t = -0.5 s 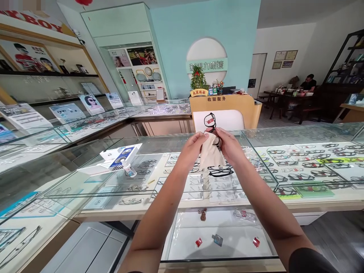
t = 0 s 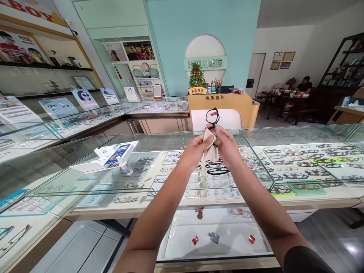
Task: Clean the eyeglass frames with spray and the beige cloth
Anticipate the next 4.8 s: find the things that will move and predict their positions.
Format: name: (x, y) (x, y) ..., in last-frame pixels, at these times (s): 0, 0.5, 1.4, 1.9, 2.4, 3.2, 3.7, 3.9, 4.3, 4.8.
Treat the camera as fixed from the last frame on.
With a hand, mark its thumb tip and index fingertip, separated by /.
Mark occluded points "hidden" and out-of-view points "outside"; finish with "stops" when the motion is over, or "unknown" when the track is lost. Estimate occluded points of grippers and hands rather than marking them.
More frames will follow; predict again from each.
beige cloth: (210, 146) (207, 141) (206, 140) (208, 144) (206, 141) (197, 142) (199, 142) (198, 142) (197, 141) (197, 139)
black thick-rimmed eyeglasses: (213, 125) (211, 127) (212, 127) (214, 127) (212, 128) (208, 134) (205, 137) (206, 137) (201, 140) (203, 139)
left hand: (215, 136)/(216, 139) (213, 132)/(212, 130) (218, 137)/(213, 134) (210, 133)/(210, 142) (215, 136)/(212, 136) (189, 125)/(198, 130) (200, 131)/(200, 138) (204, 135)/(203, 137) (195, 125)/(198, 136) (205, 134)/(201, 132)
right hand: (215, 127)/(209, 128) (212, 129)/(208, 131) (214, 128)/(206, 128) (216, 128)/(209, 130) (214, 128)/(204, 129) (212, 133)/(204, 136) (208, 136)/(202, 142) (209, 136)/(203, 143) (201, 141)/(199, 150) (204, 138)/(201, 147)

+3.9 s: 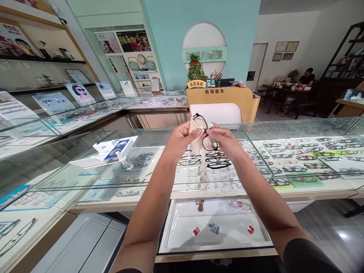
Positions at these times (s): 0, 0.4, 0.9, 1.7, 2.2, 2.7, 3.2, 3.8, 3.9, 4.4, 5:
left hand: (203, 129)/(202, 131) (193, 119)/(197, 130) (203, 128)/(199, 126) (204, 129)/(201, 126) (199, 119)/(198, 126) (200, 121)/(198, 127) (199, 124)/(198, 128) stops
right hand: (207, 130)/(201, 137) (200, 135)/(198, 144) (202, 132)/(200, 142) (205, 130)/(201, 140) (200, 134)/(195, 141) (201, 133)/(196, 141) (202, 136)/(197, 143) stops

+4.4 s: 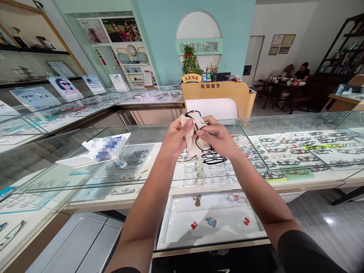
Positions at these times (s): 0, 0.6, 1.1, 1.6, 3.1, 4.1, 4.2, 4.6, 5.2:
beige cloth: (193, 133) (192, 134) (192, 134) (192, 134) (200, 140) (167, 144) (160, 145) (152, 159) (145, 161)
black thick-rimmed eyeglasses: (196, 130) (196, 130) (195, 130) (195, 130) (203, 117) (214, 114) (213, 115) (211, 123) (213, 127)
left hand: (194, 121)/(194, 122) (194, 121)/(193, 123) (194, 120)/(193, 124) (195, 121)/(193, 124) (211, 128)/(201, 138) (174, 117)/(175, 130) (168, 124)/(168, 135) (162, 139)/(155, 138) (209, 136)/(202, 112)
right hand: (196, 132)/(193, 141) (195, 132)/(193, 141) (194, 132)/(193, 141) (195, 132)/(193, 140) (206, 119)/(199, 122) (219, 110)/(211, 119) (217, 111)/(211, 121) (213, 120)/(211, 131) (214, 123)/(215, 137)

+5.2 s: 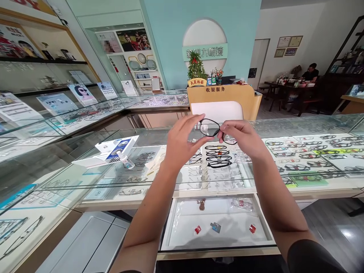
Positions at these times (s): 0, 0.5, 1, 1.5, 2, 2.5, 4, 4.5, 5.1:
black thick-rimmed eyeglasses: (218, 130) (202, 115) (206, 113) (204, 113) (204, 111) (202, 111) (197, 113) (202, 118) (201, 120)
left hand: (214, 139)/(207, 116) (198, 125)/(185, 110) (198, 122)/(184, 110) (199, 122)/(184, 113) (194, 120)/(185, 112) (192, 120)/(184, 112) (193, 122)/(178, 109) (199, 126)/(179, 114) (199, 129)/(177, 116)
right hand: (219, 127)/(220, 141) (215, 127)/(221, 109) (219, 120)/(223, 106) (216, 119)/(219, 109) (217, 119)/(222, 107) (217, 120)/(219, 106) (211, 125)/(216, 108) (222, 118)/(219, 110) (226, 116)/(223, 116)

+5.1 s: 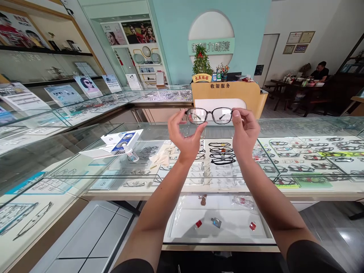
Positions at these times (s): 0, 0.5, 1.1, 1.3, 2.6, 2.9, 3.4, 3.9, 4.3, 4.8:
black thick-rimmed eyeglasses: (209, 115) (208, 115) (208, 116) (211, 117) (215, 127) (214, 117) (223, 111) (222, 136) (220, 140) (220, 140)
left hand: (206, 124)/(185, 111) (204, 123)/(184, 108) (204, 122)/(195, 110) (206, 122)/(199, 112) (213, 128)/(202, 110) (217, 120)/(214, 124) (219, 114)/(218, 117) (221, 136)/(219, 137) (219, 138)/(219, 137) (192, 156)/(192, 156)
right hand: (235, 112)/(231, 112) (233, 115)/(231, 113) (226, 115)/(226, 119) (228, 115)/(226, 116) (217, 126)/(216, 129) (218, 120)/(216, 121) (243, 107)/(241, 98) (255, 127)/(250, 121) (250, 173)/(245, 168) (249, 182)/(246, 180)

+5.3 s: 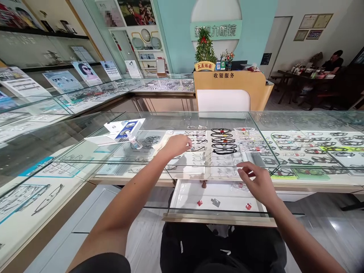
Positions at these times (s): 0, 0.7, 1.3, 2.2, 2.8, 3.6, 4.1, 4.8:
small spray bottle: (135, 143) (135, 143) (135, 143) (135, 143) (135, 143) (135, 143) (135, 143) (123, 141)
thin-rimmed eyeglasses: (195, 148) (218, 135) (217, 134) (214, 131) (214, 137) (205, 131) (215, 138) (223, 140)
left hand: (190, 147)/(190, 149) (216, 137)/(214, 138) (215, 142)/(213, 143) (211, 138)/(210, 139) (215, 143)/(213, 145) (205, 134)/(202, 137) (218, 146)/(215, 149) (141, 135)/(121, 132)
right hand: (239, 170)/(236, 169) (222, 146)/(222, 149) (218, 145)/(218, 146) (239, 131)/(238, 130) (220, 147)/(219, 139) (221, 145)/(222, 142) (214, 152)/(212, 148) (224, 145)/(220, 143)

